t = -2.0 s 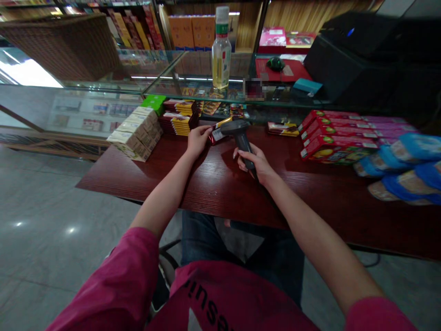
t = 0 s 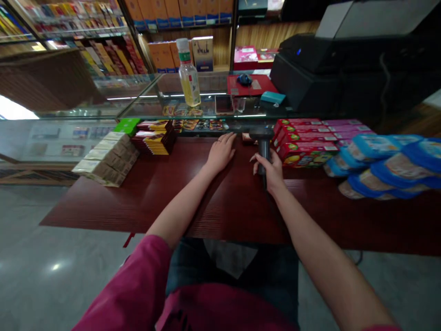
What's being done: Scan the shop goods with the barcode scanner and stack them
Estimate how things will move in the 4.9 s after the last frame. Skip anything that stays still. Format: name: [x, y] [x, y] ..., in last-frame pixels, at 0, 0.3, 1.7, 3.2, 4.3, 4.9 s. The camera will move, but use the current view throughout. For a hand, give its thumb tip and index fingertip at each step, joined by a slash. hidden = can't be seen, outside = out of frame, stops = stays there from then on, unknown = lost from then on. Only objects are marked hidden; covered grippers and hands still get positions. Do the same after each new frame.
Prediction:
black barcode scanner: [264, 150] [263, 146] [232, 156] [225, 151] [266, 137] [226, 158]
yellow and brown snack packet: [249, 137] [253, 139] [203, 133] [145, 133] stops
yellow and brown snack packet: [249, 143] [249, 143] [249, 143] [249, 143] [242, 139] [206, 138]
left hand: [232, 149]/[237, 135] [247, 143]/[252, 139] [194, 143]/[197, 138] [155, 156]/[151, 133] [230, 146]/[231, 144] [201, 145]/[205, 143]
right hand: [253, 154]/[262, 152] [253, 150]/[259, 148] [230, 164]/[232, 166] [219, 156]/[224, 156] [254, 147]/[260, 144] [219, 175]/[224, 169]

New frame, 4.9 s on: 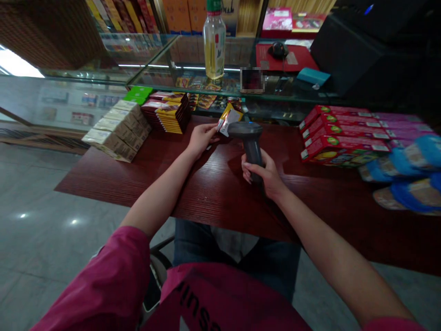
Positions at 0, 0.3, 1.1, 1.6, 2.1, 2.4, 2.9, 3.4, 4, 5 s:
black barcode scanner: [251, 144] [252, 144] [256, 141] [208, 142] [235, 134] [254, 135] [344, 157] [366, 168] [274, 139] [283, 140]
yellow and brown snack packet: [229, 119] [228, 119] [159, 96] [154, 101] [161, 105] [162, 101] stops
red biscuit box: [345, 151] [345, 151] [345, 151] [345, 151] [345, 151] [345, 151] [345, 151] [301, 143] [219, 113] [226, 119]
left hand: [219, 127]/[223, 125] [220, 127]/[223, 126] [157, 108]/[162, 99] [151, 114]/[160, 107] [168, 129]/[175, 112] [171, 126]/[174, 108] [298, 153]/[304, 130] [286, 141]/[279, 134] [203, 113]/[206, 115] [211, 131]/[207, 118]
right hand: [241, 163]/[246, 157] [241, 163]/[247, 155] [246, 157]/[247, 152] [201, 155]/[204, 150] [228, 140]/[228, 141] [247, 141]/[248, 142] [320, 176]/[337, 162] [339, 182]/[350, 173] [284, 146]/[266, 145] [281, 151]/[274, 149]

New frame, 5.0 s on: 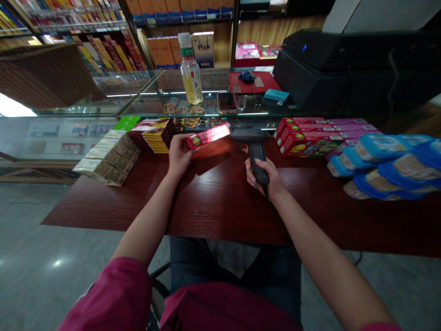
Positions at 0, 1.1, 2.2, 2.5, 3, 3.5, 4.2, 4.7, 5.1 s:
black barcode scanner: [255, 151] [258, 149] [339, 164] [332, 160] [267, 160] [265, 159] [260, 146] [265, 148] [297, 150]
red biscuit box: [207, 137] [196, 131] [188, 124] stops
red biscuit box: [314, 143] [314, 143] [311, 141] [274, 148] [224, 142] [225, 143] [219, 144] [194, 135] [183, 134]
left hand: [196, 148]/[191, 137] [192, 136]/[198, 125] [293, 148]/[304, 129] [250, 154]/[258, 136] [210, 149]/[212, 138] [209, 150]/[213, 139] [212, 152]/[220, 135] [190, 144]/[194, 127] [206, 146]/[211, 124]
right hand: [255, 160]/[250, 159] [256, 157]/[253, 156] [325, 173]/[331, 171] [320, 173]/[322, 170] [263, 173]/[265, 171] [261, 174]/[261, 169] [255, 153]/[258, 156] [260, 153]/[260, 155] [290, 158]/[291, 155]

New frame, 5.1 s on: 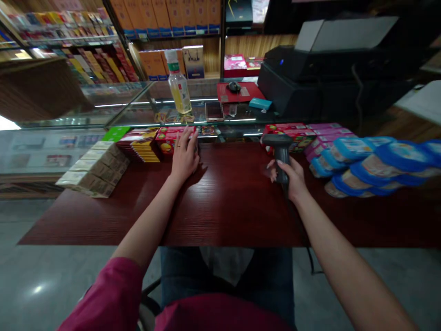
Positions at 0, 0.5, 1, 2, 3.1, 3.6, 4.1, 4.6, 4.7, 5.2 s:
black barcode scanner: [280, 154] [317, 145] [292, 152] [250, 169] [233, 153] [296, 138] [307, 135] [279, 156] [267, 165] [259, 190]
red biscuit box: [294, 139] [289, 139] [235, 152] [212, 151] [181, 150] [174, 147] stops
red biscuit box: [287, 127] [287, 127] [287, 127] [287, 127] [287, 127] [287, 127] [282, 135] [223, 164] [215, 165] [215, 165]
left hand: [196, 153]/[199, 132] [279, 148]/[287, 130] [214, 161]/[220, 146] [194, 160]/[201, 145] [179, 163]/[181, 143] [259, 149]/[260, 129] [273, 140]/[268, 122] [205, 170]/[208, 158] [199, 172]/[202, 160] [200, 172]/[202, 159]
right hand: [274, 162]/[275, 159] [311, 157]/[304, 158] [287, 164]/[285, 164] [247, 183]/[250, 179] [226, 159]/[233, 154] [281, 151]/[296, 141] [289, 147]/[308, 138] [272, 165]/[274, 166] [263, 178]/[266, 178] [256, 205]/[260, 203]

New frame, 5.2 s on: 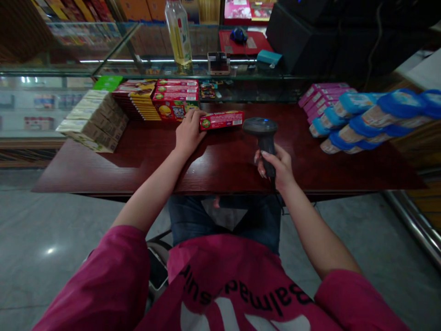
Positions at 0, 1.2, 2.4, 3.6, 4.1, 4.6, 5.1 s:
black barcode scanner: [265, 140] [253, 126] outside [258, 137] stops
red biscuit box: [221, 120] [181, 115] [177, 114] stops
blue-lidded snack cup: [391, 109] [391, 109] [390, 108] [221, 113] stops
left hand: [203, 131]/[206, 116] [175, 128]/[181, 108] [393, 121]/[406, 77] [214, 108]/[221, 108] stops
right hand: [261, 152]/[264, 153] [251, 129]/[249, 131] [414, 188]/[416, 187] [266, 135]/[253, 146] stops

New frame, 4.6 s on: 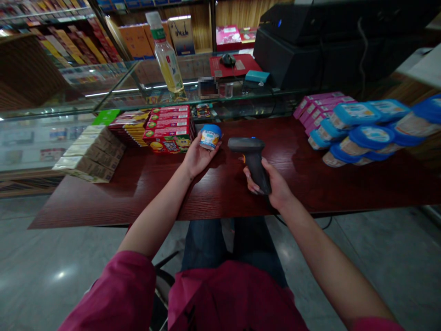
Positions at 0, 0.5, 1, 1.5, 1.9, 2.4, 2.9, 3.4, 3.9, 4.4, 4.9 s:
black barcode scanner: [253, 158] [253, 159] [254, 158] [255, 158] [254, 159] [255, 158] [233, 149] [230, 145] [230, 144] [245, 150] [356, 176]
blue-lidded snack cup: [210, 137] [208, 136] [216, 138] [213, 140] [217, 138] [214, 140] [145, 177] [128, 170] [122, 152] [123, 149] [135, 150]
left hand: [202, 130]/[212, 129] [203, 129]/[213, 131] [214, 140]/[208, 129] [217, 134]/[209, 127] [214, 131]/[213, 128] [216, 136]/[212, 133] [153, 179]/[146, 164] [143, 174]/[131, 161] [130, 154]/[134, 145] [127, 155]/[125, 140] [292, 153]/[303, 135]
right hand: [259, 157]/[247, 167] [260, 157]/[248, 167] [260, 157]/[248, 167] [263, 159]/[250, 169] [260, 161]/[250, 168] [262, 160]/[252, 168] [234, 146]/[229, 152] [231, 140]/[227, 148] [232, 140]/[226, 147] [248, 148]/[241, 154] [356, 185]/[342, 180]

